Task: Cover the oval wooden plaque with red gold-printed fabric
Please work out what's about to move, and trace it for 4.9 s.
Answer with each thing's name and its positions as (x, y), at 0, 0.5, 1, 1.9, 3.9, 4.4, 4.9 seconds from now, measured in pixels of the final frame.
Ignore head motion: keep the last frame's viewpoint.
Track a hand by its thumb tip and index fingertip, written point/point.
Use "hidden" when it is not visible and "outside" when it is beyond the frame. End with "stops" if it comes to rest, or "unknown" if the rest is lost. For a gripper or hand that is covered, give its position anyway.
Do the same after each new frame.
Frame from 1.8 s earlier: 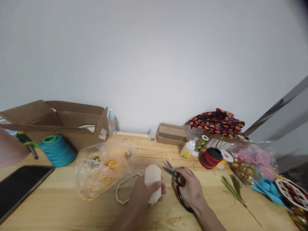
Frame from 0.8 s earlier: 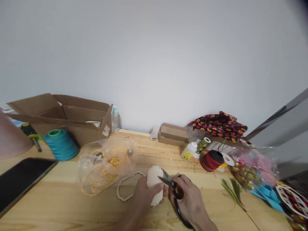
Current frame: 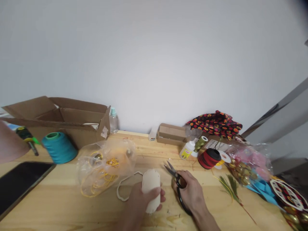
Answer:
oval wooden plaque: (151, 190) (152, 189) (155, 190) (159, 190) (164, 170) (132, 157) (139, 154)
black-handled scissors: (179, 184) (175, 194) (181, 195) (191, 187) (251, 202) stops
left hand: (165, 189)/(163, 188) (166, 187)/(162, 188) (168, 187)/(164, 186) (175, 191)/(169, 186) (163, 176)/(164, 155) (132, 152)/(130, 141) (144, 155)/(140, 147)
right hand: (180, 179)/(176, 175) (174, 192)/(170, 187) (182, 197)/(174, 188) (186, 182)/(183, 176) (173, 168)/(169, 157) (146, 164)/(143, 154) (195, 174)/(187, 168)

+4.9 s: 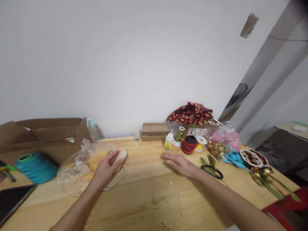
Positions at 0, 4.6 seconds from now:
left hand: (123, 157)/(121, 152) (189, 127)/(192, 113)
right hand: (169, 162)/(165, 159) (201, 107)/(200, 105)

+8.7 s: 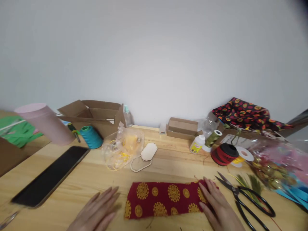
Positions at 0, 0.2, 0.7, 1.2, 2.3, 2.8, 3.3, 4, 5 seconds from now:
oval wooden plaque: (149, 151) (149, 151) (149, 151) (149, 151) (148, 151) (191, 152) (225, 203) (203, 199) (201, 198)
red gold-printed fabric strip: (169, 198) (172, 198) (177, 198) (174, 193) (178, 190) stops
right hand: (201, 201)/(196, 181) (185, 203)/(178, 184) (167, 191)/(163, 182) (170, 179)/(169, 167) (146, 156)/(151, 143) (200, 149)/(198, 145) (241, 202)/(236, 197) (218, 200)/(215, 192) (211, 221)/(215, 226)

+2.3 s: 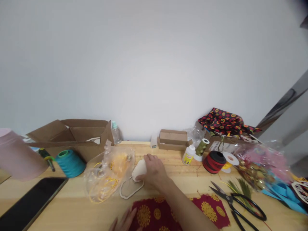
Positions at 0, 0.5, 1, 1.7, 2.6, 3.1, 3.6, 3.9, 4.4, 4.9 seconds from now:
oval wooden plaque: (141, 169) (185, 165) (224, 218) (203, 217) (201, 217) (202, 217) outside (202, 216) (187, 213) (172, 218)
red gold-printed fabric strip: (176, 215) (176, 215) (176, 215) (176, 215) (176, 215) (169, 224) (166, 226) (183, 198) (187, 178) (180, 181)
right hand: (139, 177)/(143, 160) (193, 162)/(190, 157) (238, 214)/(233, 208) (217, 215)/(213, 206) outside outside outside (216, 208)/(199, 199) (197, 208)/(189, 201) (244, 226)/(239, 208)

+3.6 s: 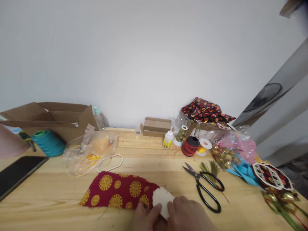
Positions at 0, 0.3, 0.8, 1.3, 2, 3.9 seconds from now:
oval wooden plaque: (164, 202) (162, 186) (154, 186) (141, 189) (125, 187) (129, 186)
black-handled scissors: (202, 181) (202, 181) (202, 181) (201, 180) hidden (159, 191)
red gold-printed fabric strip: (126, 192) (138, 168) (153, 157) (149, 160) (138, 161) (144, 160)
left hand: (160, 202)/(155, 205) (159, 176)/(154, 165) (153, 171)/(158, 172) (149, 178)/(147, 176) (131, 176)/(135, 170) (132, 183)/(140, 175)
right hand: (171, 212)/(169, 211) (170, 177)/(161, 172) (160, 181)/(157, 177) (200, 195)/(201, 182) unknown

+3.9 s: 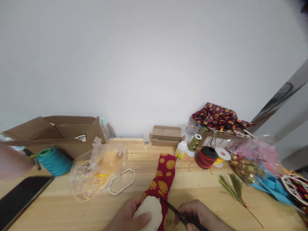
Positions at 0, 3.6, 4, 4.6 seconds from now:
oval wooden plaque: (148, 215) (142, 197) (141, 200) (147, 204)
black-handled scissors: (182, 218) outside (193, 228) (168, 202)
red gold-printed fabric strip: (163, 180) outside stops
left hand: (152, 213)/(158, 197) (148, 187)/(149, 181) (146, 192)/(150, 185) (146, 184)/(153, 186)
right hand: (183, 225)/(176, 228) outside/(248, 229) (173, 215)/(175, 195) (154, 198)/(161, 182)

